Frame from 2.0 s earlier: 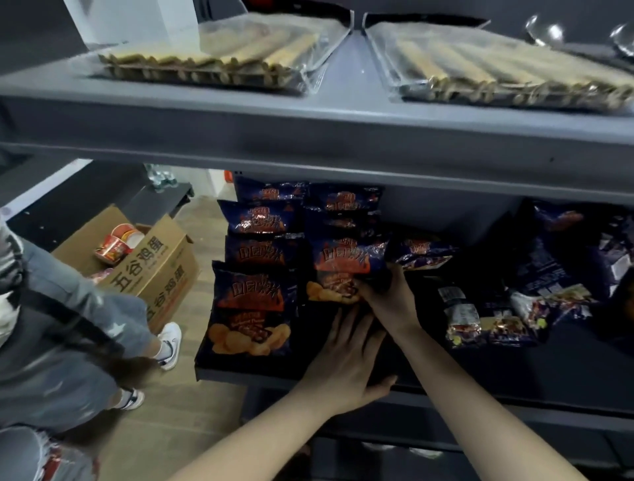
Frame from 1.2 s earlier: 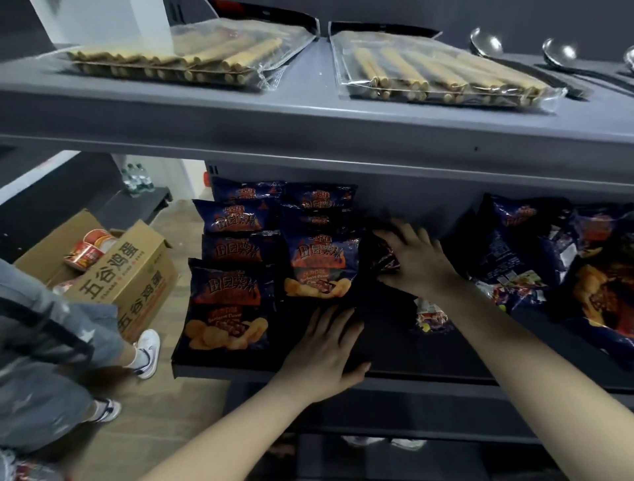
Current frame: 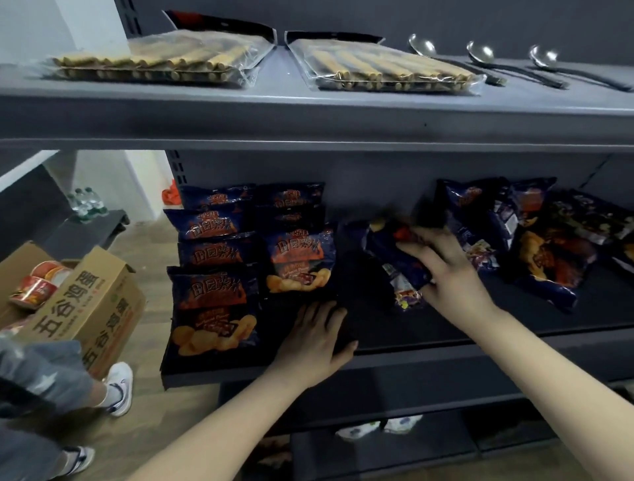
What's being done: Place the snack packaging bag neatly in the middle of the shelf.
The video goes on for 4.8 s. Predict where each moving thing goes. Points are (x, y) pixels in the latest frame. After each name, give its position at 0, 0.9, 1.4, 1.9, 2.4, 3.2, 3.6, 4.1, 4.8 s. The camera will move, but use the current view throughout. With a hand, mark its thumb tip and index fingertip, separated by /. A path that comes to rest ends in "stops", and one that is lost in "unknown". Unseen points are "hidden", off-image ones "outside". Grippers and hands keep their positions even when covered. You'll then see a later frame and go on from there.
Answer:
dark blue chip bag: (394, 250) (399, 337) (407, 333) (397, 347) (329, 358) (307, 286) (299, 288) stops
left hand: (354, 337)/(343, 302) (355, 360)/(366, 331) (358, 365)/(372, 338) (368, 317)/(349, 285) (311, 365)/(279, 346) (278, 389)/(276, 359) (251, 370)/(253, 343) (214, 360)/(226, 339) (211, 369)/(224, 350)
right hand: (422, 273)/(402, 240) (428, 409)/(398, 359) (417, 371)/(442, 342) (429, 347)/(425, 307) (382, 374)/(363, 301) (321, 300)/(324, 279) (313, 305)/(327, 275) (297, 329)/(299, 289) (301, 327)/(294, 292)

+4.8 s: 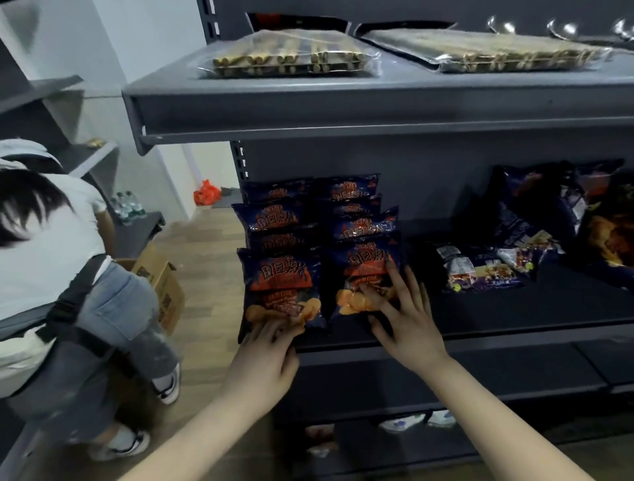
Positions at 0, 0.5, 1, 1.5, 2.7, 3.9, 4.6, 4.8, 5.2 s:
dark blue chip bag: (474, 268) (474, 268) (474, 268) (465, 267) (468, 263) (490, 263) (489, 294) stops
left hand: (293, 352)/(300, 335) (374, 350)/(382, 338) (468, 316)/(475, 292) (465, 305)/(460, 257) (455, 295)/(436, 251) (498, 286)/(437, 243) (486, 293)/(464, 255) (474, 295)/(456, 258) (474, 295)/(455, 258)
right hand: (371, 314)/(363, 280) (423, 329)/(420, 295) (474, 300)/(471, 257) (464, 292)/(453, 257) (469, 290)/(455, 260) (518, 237)/(499, 217) (469, 256)/(448, 248) (519, 248)/(499, 235) (503, 290)/(502, 250)

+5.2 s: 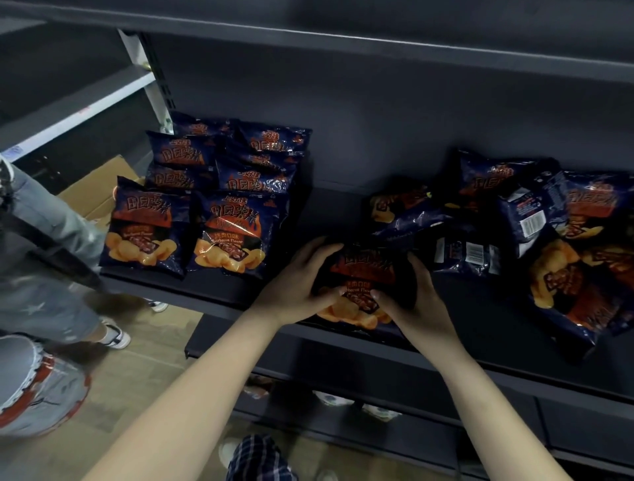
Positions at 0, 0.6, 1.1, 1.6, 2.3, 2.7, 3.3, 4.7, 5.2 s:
dark blue chip bag: (361, 288) (375, 189) (343, 165) (327, 180) (325, 164) stops
dark blue chip bag: (401, 213) (401, 213) (401, 213) (401, 213) (393, 215) (402, 222) (401, 230) (414, 271) (317, 226)
left hand: (344, 287)/(342, 241) (350, 292)/(336, 235) (347, 292)/(340, 245) (346, 290)/(347, 249) (347, 290)/(347, 249) (348, 291)/(347, 249) (348, 289)/(345, 246) (350, 307)/(354, 262) (354, 328)/(365, 279)
right hand: (373, 291)/(404, 248) (397, 200)/(442, 139) (369, 169)/(394, 139) (355, 197)/(378, 171) (376, 239)/(390, 197) (386, 249)/(396, 211) (396, 259)/(397, 220) (417, 297)/(416, 283) (313, 243)/(333, 233)

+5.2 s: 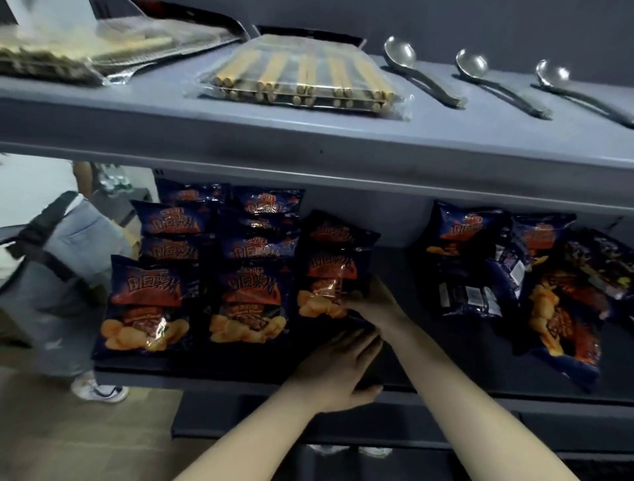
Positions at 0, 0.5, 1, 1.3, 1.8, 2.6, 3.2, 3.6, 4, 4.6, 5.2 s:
dark blue chip bag: (332, 284) (341, 257) (334, 263) (331, 260) (336, 247) stops
dark blue chip bag: (469, 296) (469, 296) (469, 296) (469, 296) (469, 296) (466, 294) (413, 354) (417, 349) (409, 358) (359, 295) (376, 293)
left hand: (384, 380)/(382, 329) (383, 375)/(384, 325) (383, 375)/(383, 327) (383, 375)/(384, 326) (384, 376)/(386, 328) (386, 384)/(388, 330) (383, 413)/(395, 337) (393, 368)/(411, 334) (450, 305)/(436, 296) (332, 291)/(329, 274) (326, 344)/(320, 315)
right hand: (328, 300)/(339, 285) (347, 265)/(364, 257) (328, 279)/(375, 241) (330, 276)/(368, 235) (366, 283)/(394, 244) (440, 324)/(453, 283) (397, 421)/(395, 352) (430, 411)/(438, 351) (415, 371)/(422, 351) (451, 351)/(413, 314) (382, 311)/(390, 294)

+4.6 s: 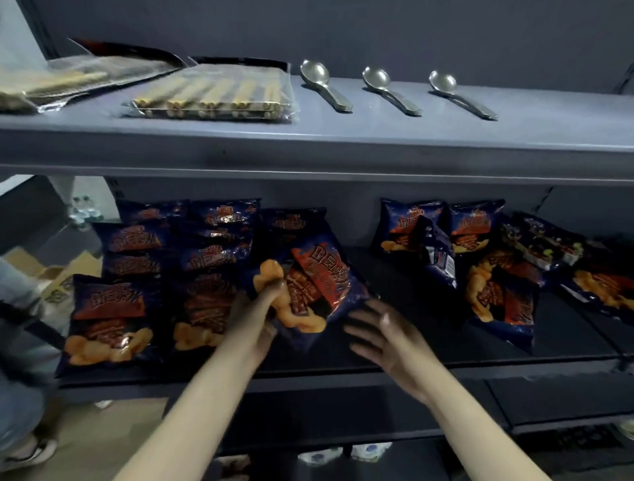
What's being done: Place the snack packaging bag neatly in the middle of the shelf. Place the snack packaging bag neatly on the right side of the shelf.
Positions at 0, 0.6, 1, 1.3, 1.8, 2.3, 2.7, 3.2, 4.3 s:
dark blue chip bag: (307, 285) (325, 283) (303, 285) (297, 279) (291, 281) (292, 268) stops
dark blue chip bag: (501, 303) (501, 303) (501, 303) (501, 303) (501, 303) (501, 303) (499, 296) (494, 303) (368, 292)
left hand: (284, 285)/(282, 271) (284, 335)/(275, 308) (302, 393)/(297, 367) (304, 399)/(294, 365) (300, 404)/(291, 366) (351, 395)/(343, 349) (427, 364)/(417, 324) (484, 313)/(455, 293) (372, 342)/(327, 305)
right hand: (381, 320)/(361, 298) (335, 300)/(342, 284) (317, 297)/(327, 283) (312, 296)/(333, 264) (300, 291)/(322, 269) (416, 333)/(437, 304) (485, 326)/(512, 303) (532, 301)/(548, 296) (391, 293)/(383, 244)

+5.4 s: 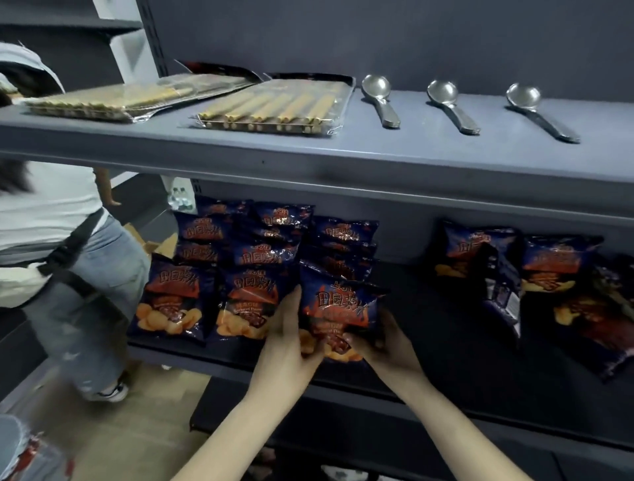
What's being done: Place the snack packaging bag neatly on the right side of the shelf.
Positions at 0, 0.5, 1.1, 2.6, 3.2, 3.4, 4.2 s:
dark blue chip bag: (500, 291) (500, 291) (500, 291) (502, 296) (482, 343) (461, 348) (436, 405)
left hand: (326, 343)/(303, 284) (308, 359)/(316, 322) (305, 354)/(316, 319) (470, 342)/(478, 308) (488, 370)/(460, 324) (457, 369)/(447, 330) (433, 335)/(402, 290)
right hand: (343, 337)/(356, 309) (342, 332)/(369, 302) (335, 332)/(370, 305) (500, 324)/(508, 294) (499, 330)/(500, 310) (495, 334)/(491, 296) (470, 385)/(455, 365)

